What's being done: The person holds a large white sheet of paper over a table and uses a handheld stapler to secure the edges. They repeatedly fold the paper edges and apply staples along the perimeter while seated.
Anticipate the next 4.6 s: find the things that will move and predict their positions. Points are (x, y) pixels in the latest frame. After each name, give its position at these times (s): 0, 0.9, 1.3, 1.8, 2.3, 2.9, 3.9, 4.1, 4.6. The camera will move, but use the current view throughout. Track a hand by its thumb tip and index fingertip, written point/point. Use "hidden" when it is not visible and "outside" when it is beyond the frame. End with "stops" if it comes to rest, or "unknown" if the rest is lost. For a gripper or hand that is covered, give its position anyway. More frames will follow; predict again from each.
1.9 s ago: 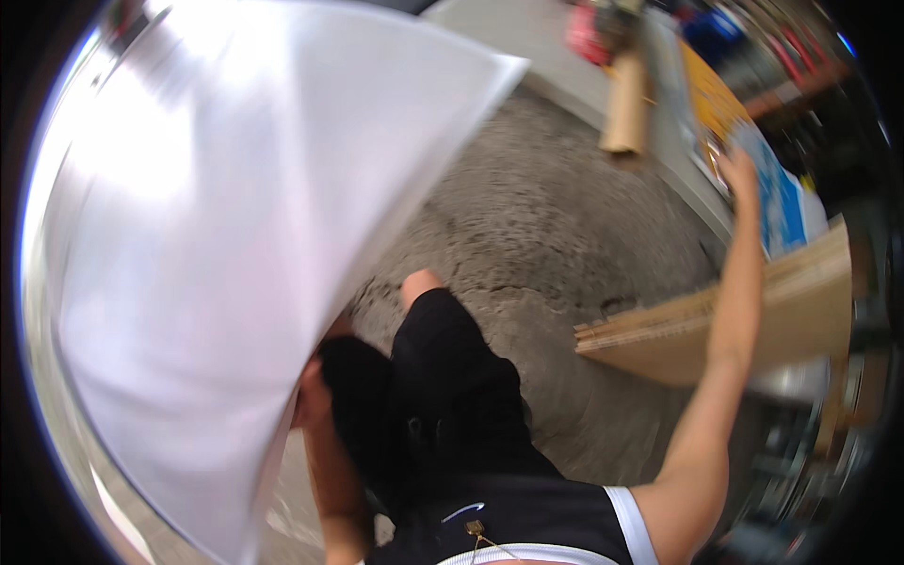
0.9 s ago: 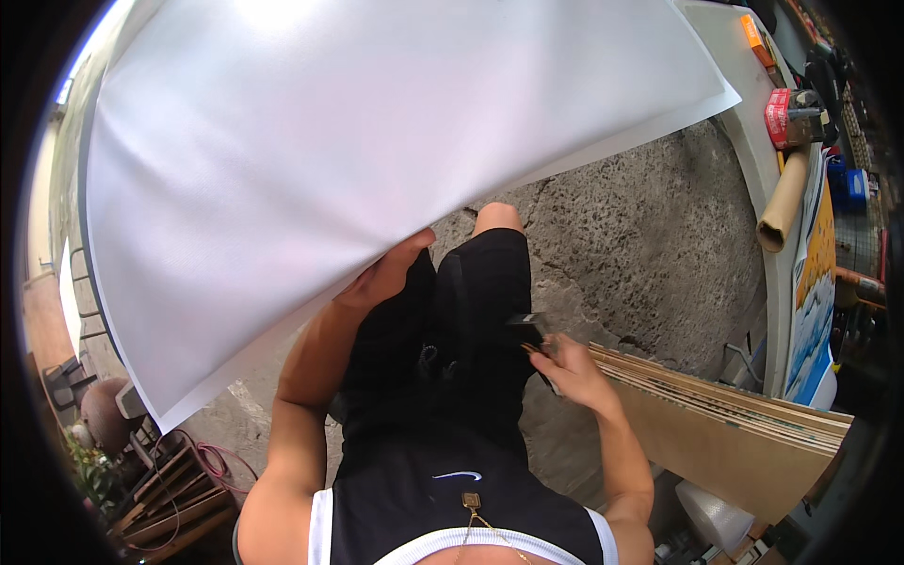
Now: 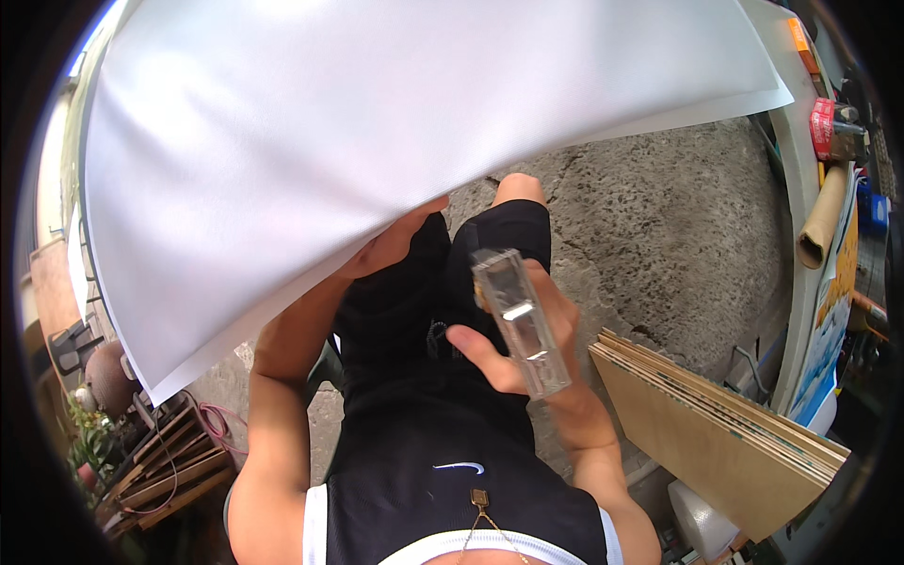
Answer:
large white printed canvas sheet: (360, 85) (354, 100) (354, 112) (349, 113) (352, 113) (340, 114) outside outside outside
metal staple gun: (518, 322) (489, 281) (494, 279) (483, 283) (485, 281) (493, 276) (819, 379) (847, 341) (822, 297)
left hand: (430, 196)/(417, 162) (356, 244)/(346, 201) (332, 259)/(323, 217) (320, 259)/(315, 220) (315, 258)/(309, 220) (308, 262)/(304, 222) (362, 172)/(379, 178) (424, 162)/(414, 156) (439, 179)/(424, 161)
right hand: (462, 329)/(488, 281) (431, 283)/(461, 243) (415, 294)/(458, 242) (406, 297)/(451, 238) (407, 294)/(450, 244) (436, 263)/(460, 235) (807, 373)/(784, 377) (843, 330)/(836, 347) (817, 289)/(822, 307)

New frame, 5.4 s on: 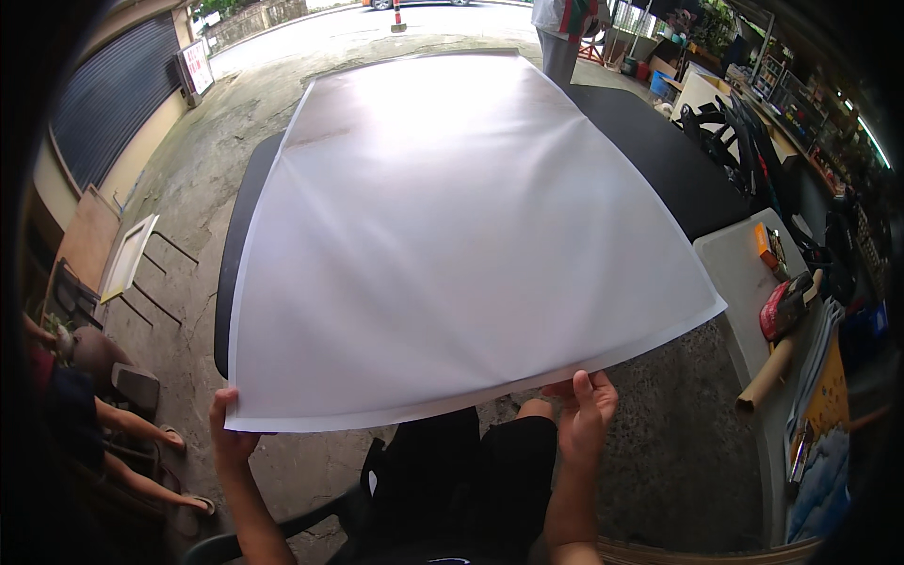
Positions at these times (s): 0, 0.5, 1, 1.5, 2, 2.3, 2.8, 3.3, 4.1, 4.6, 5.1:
large white printed canvas sheet: (438, 191) (438, 203) (477, 213) (512, 222) (484, 208) (476, 206) (443, 187) (363, 205) (419, 230) (425, 222) (464, 237)
left hand: (231, 386)/(257, 384) (281, 434)/(292, 429) (571, 451)/(570, 443) (299, 378)/(296, 366) (214, 199)/(218, 211) (216, 205)/(220, 208) (187, 265)/(187, 271) (193, 392)/(192, 417) (291, 434)/(297, 403) (380, 413)/(368, 389) (473, 414)/(461, 394)
right hand: (580, 374)/(571, 364) (620, 327)/(617, 333) (653, 316)/(634, 315) (539, 407)/(529, 369) (610, 394)/(608, 377) (605, 391)/(604, 380) (634, 280)/(669, 295) (612, 196)/(623, 190) (479, 475)/(477, 439) (624, 469)/(598, 389) (543, 405)/(509, 412)

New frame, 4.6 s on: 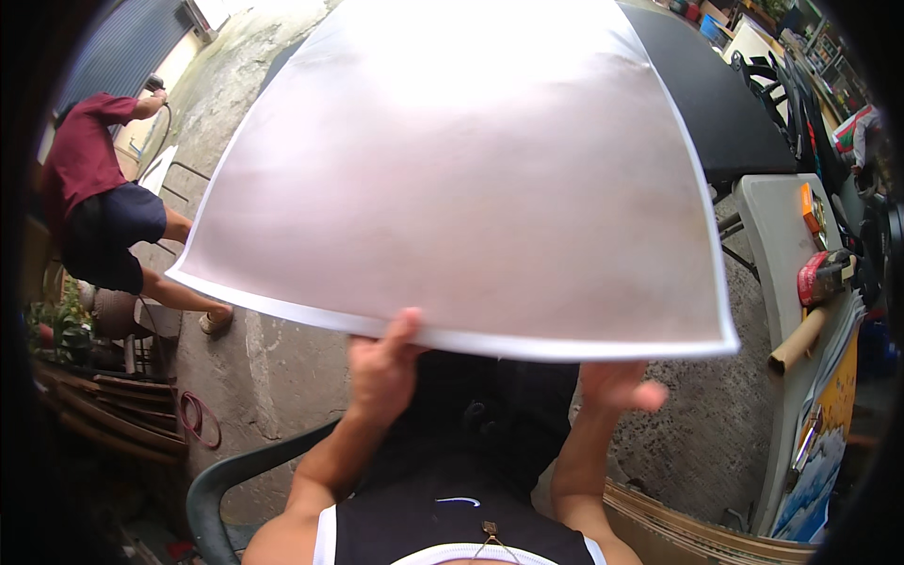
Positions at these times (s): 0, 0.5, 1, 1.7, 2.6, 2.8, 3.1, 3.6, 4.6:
large white printed canvas sheet: (459, 106) (502, 126) (509, 120) (506, 137) (409, 156) (395, 155) (387, 161) (387, 167) (556, 134)
left hand: (398, 315)/(388, 289) (500, 323)/(488, 300) (481, 311)/(466, 287) (490, 314)/(479, 299) (217, 312)/(232, 308) (224, 316)/(232, 314) (227, 316)/(237, 314) (227, 314)/(237, 313) (220, 311)/(218, 301)
right hand: (651, 406)/(635, 311) (578, 317)/(539, 322) (547, 300)/(524, 316) (542, 303)/(522, 319) (562, 298)/(541, 326) (565, 298)/(544, 319) (567, 296)/(547, 318) (567, 298)/(546, 321) (759, 274)/(753, 274)

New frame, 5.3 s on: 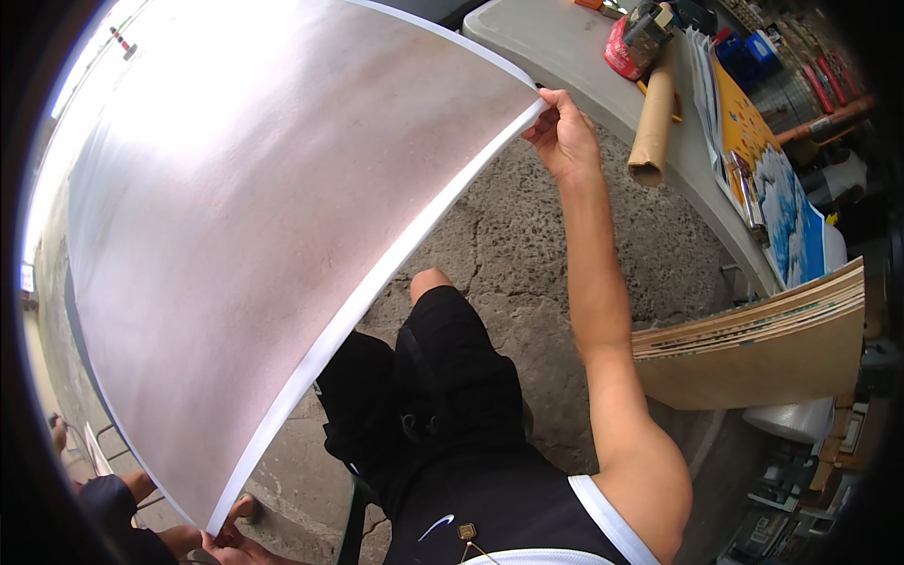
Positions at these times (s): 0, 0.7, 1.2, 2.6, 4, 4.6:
large white printed canvas sheet: (226, 177) (180, 223) (215, 210) (212, 217) (184, 238) (189, 245)
left hand: (200, 533)/(201, 524) (114, 238)/(106, 220) (179, 119)/(169, 114) (177, 126)/(175, 115) (331, 367)/(317, 363) (319, 363)/(310, 370)
right hand: (547, 91)/(539, 94) (328, 347)/(326, 369) (328, 350)/(329, 375) (338, 358)/(353, 379) (329, 337)/(343, 371) (331, 344)/(341, 371)

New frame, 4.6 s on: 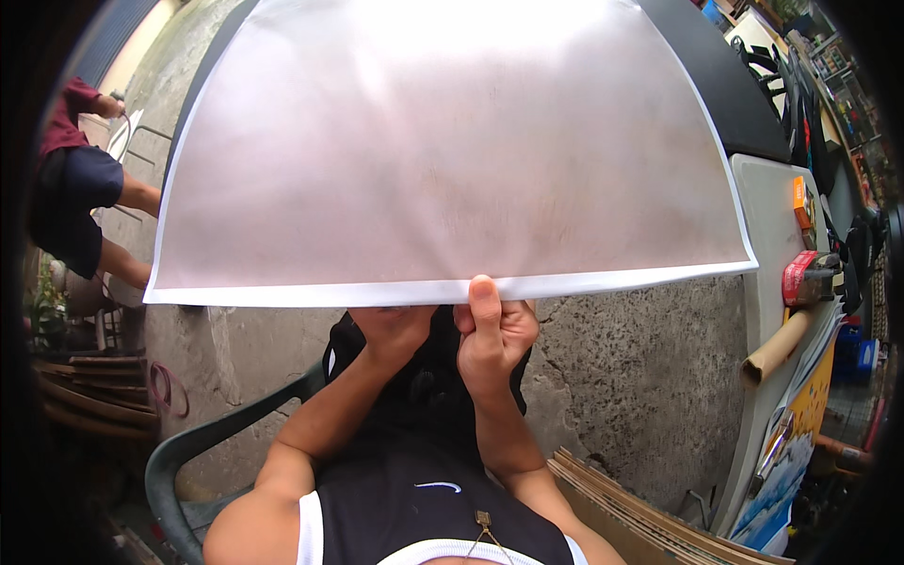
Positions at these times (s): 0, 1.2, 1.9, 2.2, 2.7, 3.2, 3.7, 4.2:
large white printed canvas sheet: (445, 85) (447, 113) (457, 108) (455, 99) (463, 76) (480, 73) (437, 61) (435, 81)
metal staple gun: (771, 452) (771, 452) (771, 452) (771, 452) (771, 452) (771, 452) (782, 459) (505, 420)
left hand: (442, 279)/(430, 276) (474, 295)/(474, 286) (468, 307)/(468, 282) (479, 298)/(470, 273) (484, 285)/(482, 265) (408, 251)/(386, 216) (471, 287)/(479, 256) (483, 273)/(493, 248)
right hand: (483, 280)/(460, 304) (483, 297)/(466, 299) (497, 302)/(496, 283) (498, 295)/(495, 283) (496, 314)/(500, 307) (799, 425)/(793, 432) (785, 465)/(783, 464) (498, 437)/(508, 428)

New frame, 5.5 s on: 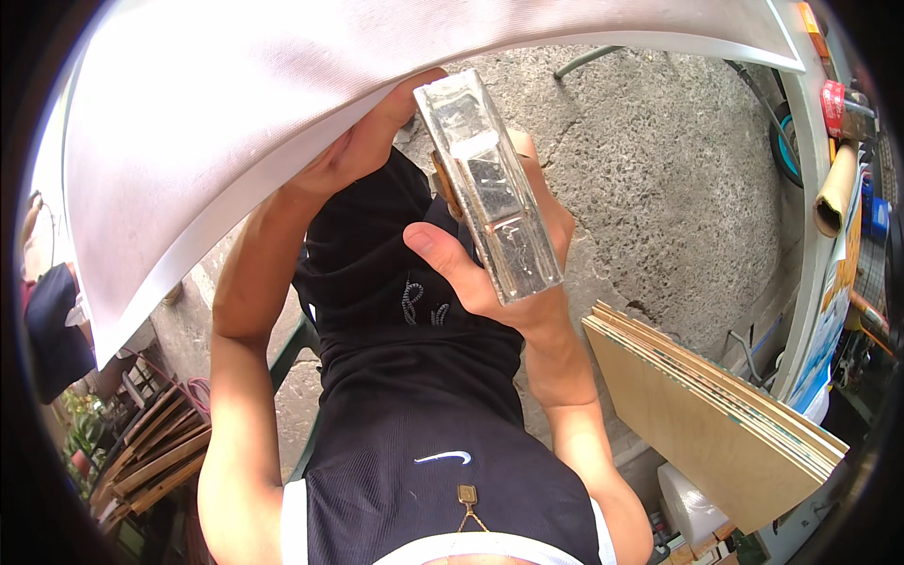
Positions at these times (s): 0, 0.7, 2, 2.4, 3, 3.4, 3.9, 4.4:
large white printed canvas sheet: (297, 42) (283, 48) outside outside hidden hidden outside hidden
metal staple gun: (484, 186) (499, 179) (544, 249) (605, 254) (865, 291) (842, 265) hidden hidden
left hand: (416, 108)/(419, 52) (412, 97)/(408, 51) (429, 116)/(425, 49) (424, 94)/(340, 50) (447, 72)/(390, 48) (411, 126)/(382, 94) (163, 350)/(149, 281) (108, 342)/(125, 326)
right hand: (421, 234)/(461, 160) (407, 238)/(464, 180) (456, 239)/(494, 213) (573, 264)/(590, 253) (849, 276)/(843, 297) (837, 247)/(836, 269) (861, 326)/(861, 286) (702, 55)/(664, 35)

